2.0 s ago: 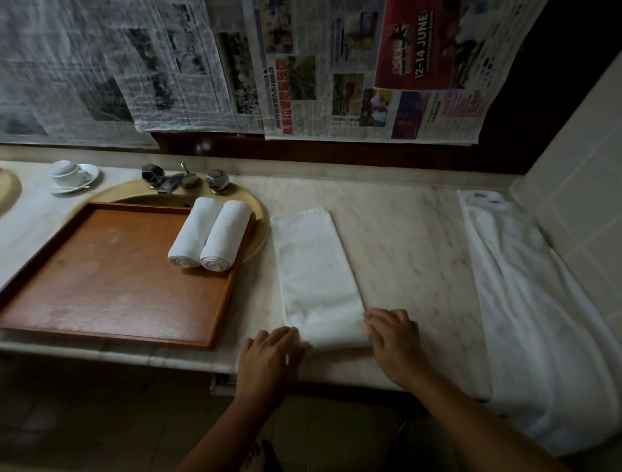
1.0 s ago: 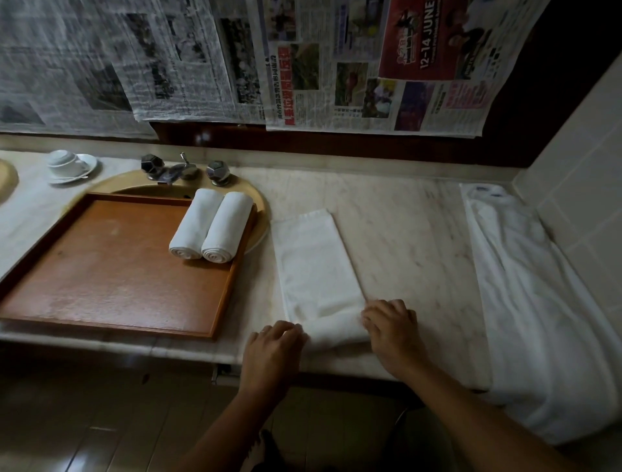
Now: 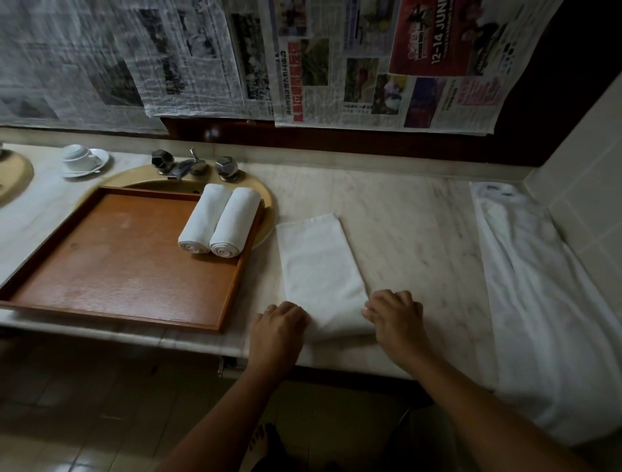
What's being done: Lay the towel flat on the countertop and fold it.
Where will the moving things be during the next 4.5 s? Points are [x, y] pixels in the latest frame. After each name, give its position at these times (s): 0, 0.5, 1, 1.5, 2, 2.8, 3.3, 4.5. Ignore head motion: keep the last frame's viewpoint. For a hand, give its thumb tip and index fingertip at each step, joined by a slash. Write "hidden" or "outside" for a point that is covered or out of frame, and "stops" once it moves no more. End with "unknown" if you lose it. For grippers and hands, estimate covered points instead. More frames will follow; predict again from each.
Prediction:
white hand towel: [324, 285] [321, 287] [317, 286] [321, 296] [318, 297] [320, 312] [323, 315] [320, 320]
left hand: [304, 320]/[305, 322] [312, 328]/[303, 314] [303, 320]/[303, 323] [306, 340]/[299, 320] [301, 326]/[300, 320] [298, 327]/[291, 319] [306, 355]/[297, 327] [291, 329]/[286, 318]
right hand: [367, 312]/[367, 312] [363, 314]/[360, 302] [360, 298]/[366, 304] [363, 327]/[362, 313] [356, 305]/[365, 309] [353, 311]/[360, 311] [360, 342]/[361, 317] [348, 316]/[351, 304]

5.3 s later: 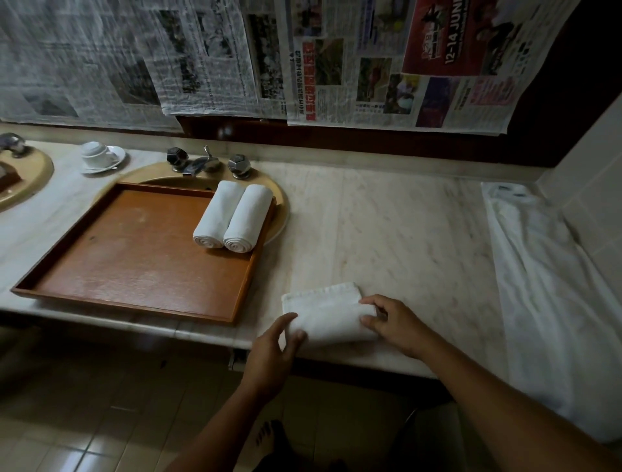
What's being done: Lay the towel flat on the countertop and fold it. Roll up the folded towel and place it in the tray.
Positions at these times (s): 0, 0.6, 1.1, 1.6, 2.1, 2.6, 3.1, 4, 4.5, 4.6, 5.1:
white hand towel: [328, 317] [327, 318] [329, 316] [336, 313] [280, 235] [183, 204] [198, 217] [193, 208] stops
white hand towel: [558, 304] [558, 304] [558, 304] [558, 304] [558, 304] [558, 304] [558, 304] [558, 304] [558, 304] [558, 304] [594, 225]
left hand: [305, 330]/[297, 314] [308, 343]/[299, 316] [293, 303]/[282, 317] [304, 304]/[297, 320] [235, 227]/[237, 233] [155, 214]/[164, 233] [176, 223]/[172, 242] [313, 183]/[311, 184] [464, 209]/[456, 209] [474, 208]/[465, 209] [480, 205]/[470, 207]
right hand: [356, 319]/[356, 305] [360, 332]/[357, 305] [349, 295]/[368, 310] [359, 293]/[368, 305] [298, 216]/[307, 223] [172, 167]/[187, 168] [194, 183]/[210, 184] [351, 202]/[362, 208] [520, 228]/[527, 229] [524, 222]/[536, 221] [564, 212]/[561, 214]

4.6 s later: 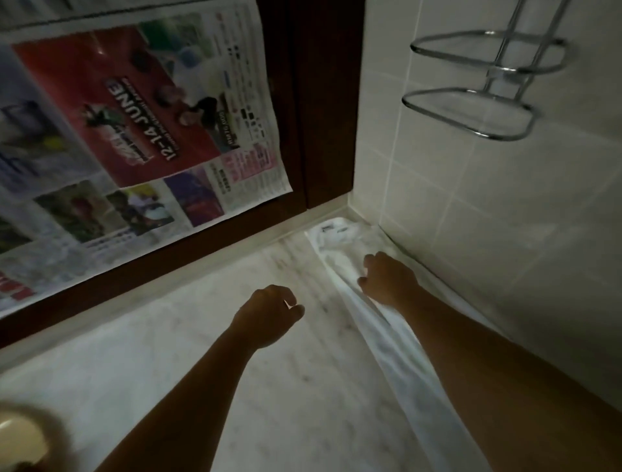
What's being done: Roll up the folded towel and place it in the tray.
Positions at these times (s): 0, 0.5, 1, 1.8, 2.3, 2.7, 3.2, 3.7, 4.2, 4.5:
white hand towel: [408, 341] [412, 329] outside hidden hidden hidden outside outside [246, 453] [236, 412]
left hand: [305, 307]/[297, 310] [310, 296]/[302, 299] [319, 358]/[290, 317] unknown
right hand: [359, 276]/[367, 265] [382, 248]/[382, 248] [351, 282]/[355, 250] unknown

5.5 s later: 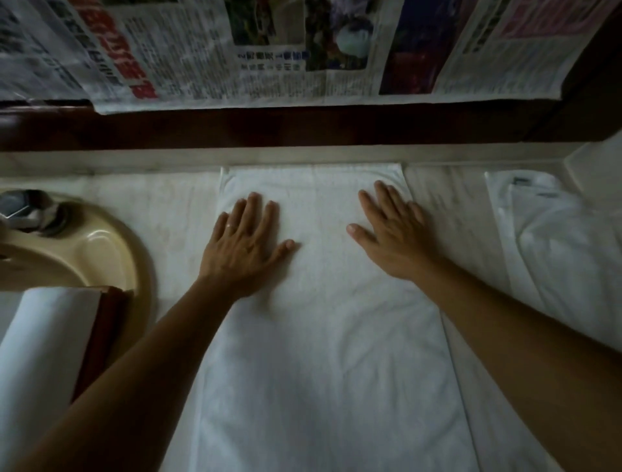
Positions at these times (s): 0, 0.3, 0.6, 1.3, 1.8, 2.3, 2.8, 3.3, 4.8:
white hand towel: [326, 336] [329, 350] [332, 368] [329, 393] [328, 368] [328, 368] [312, 335] [313, 340] [279, 323]
left hand: [291, 242]/[269, 198] [300, 326]/[279, 275] [296, 386]/[274, 324] outside/[269, 461] outside/[362, 459] [484, 407]/[458, 393] [451, 341]/[445, 338] [450, 336]/[445, 348] [191, 352]/[191, 375]
right hand: [354, 225]/[366, 191] [370, 300]/[391, 259] [369, 358]/[386, 308] outside/[412, 448] [450, 436]/[451, 407] [435, 266]/[429, 270] [399, 178]/[404, 171] [401, 185]/[405, 179] [222, 170]/[231, 174]

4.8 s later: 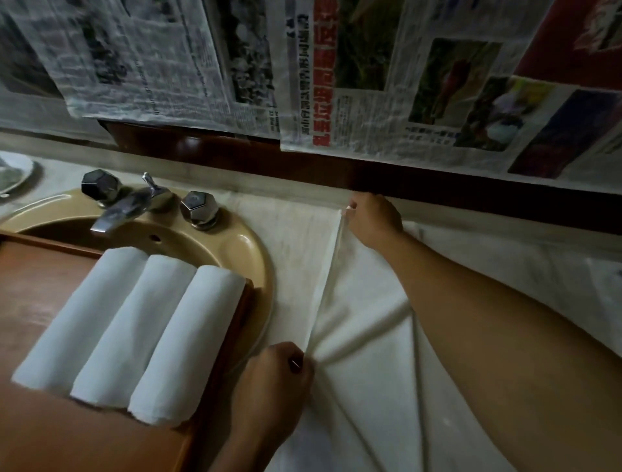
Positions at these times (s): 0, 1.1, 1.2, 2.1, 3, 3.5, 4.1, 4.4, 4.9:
white hand towel: [362, 355] [357, 352] [357, 351] [356, 354] [349, 370] [351, 393] [365, 419] [365, 422] [346, 388]
left hand: [313, 352]/[309, 373] [298, 342]/[292, 372] [297, 343]/[291, 371] [356, 258]/[348, 228] [341, 301]/[334, 265] [341, 353]/[326, 304] [354, 429]/[329, 363] [355, 456]/[331, 381] outside
right hand: [347, 207]/[352, 213] [335, 218]/[336, 219] [338, 220]/[338, 216] [371, 251]/[383, 229] [371, 301]/[386, 271] [377, 352]/[393, 319] [377, 372]/[384, 332] [364, 383]/[372, 346] [367, 361]/[370, 341]

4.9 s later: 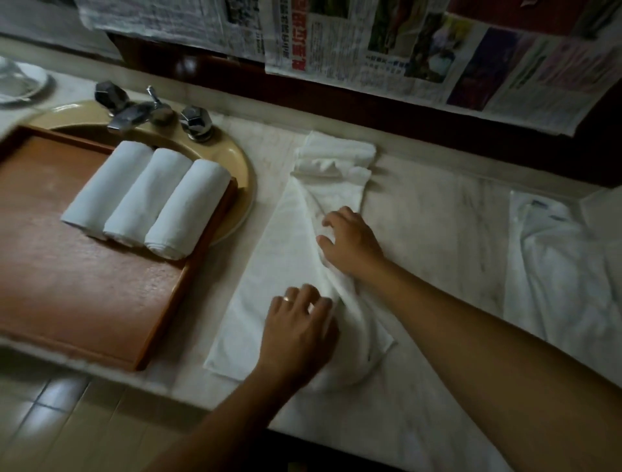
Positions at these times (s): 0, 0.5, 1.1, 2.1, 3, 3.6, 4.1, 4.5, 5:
white hand towel: [306, 268] [302, 274] [307, 279] [296, 282] [300, 290] [297, 289] [292, 293] [301, 286] [303, 264]
left hand: [339, 321]/[331, 307] [381, 354]/[375, 353] [226, 371]/[225, 363] [191, 359]/[195, 358] [210, 336]/[210, 341] [221, 323]/[219, 329] [217, 324]/[216, 314] [278, 282]/[266, 274] [303, 232]/[296, 214]
right hand: [318, 235]/[323, 226] [330, 266]/[331, 268] [266, 262]/[267, 267] [239, 269]/[237, 264] [244, 275]/[245, 274] [263, 261]/[251, 258] [258, 257]/[256, 254] [302, 251]/[304, 228] [317, 239]/[327, 232]

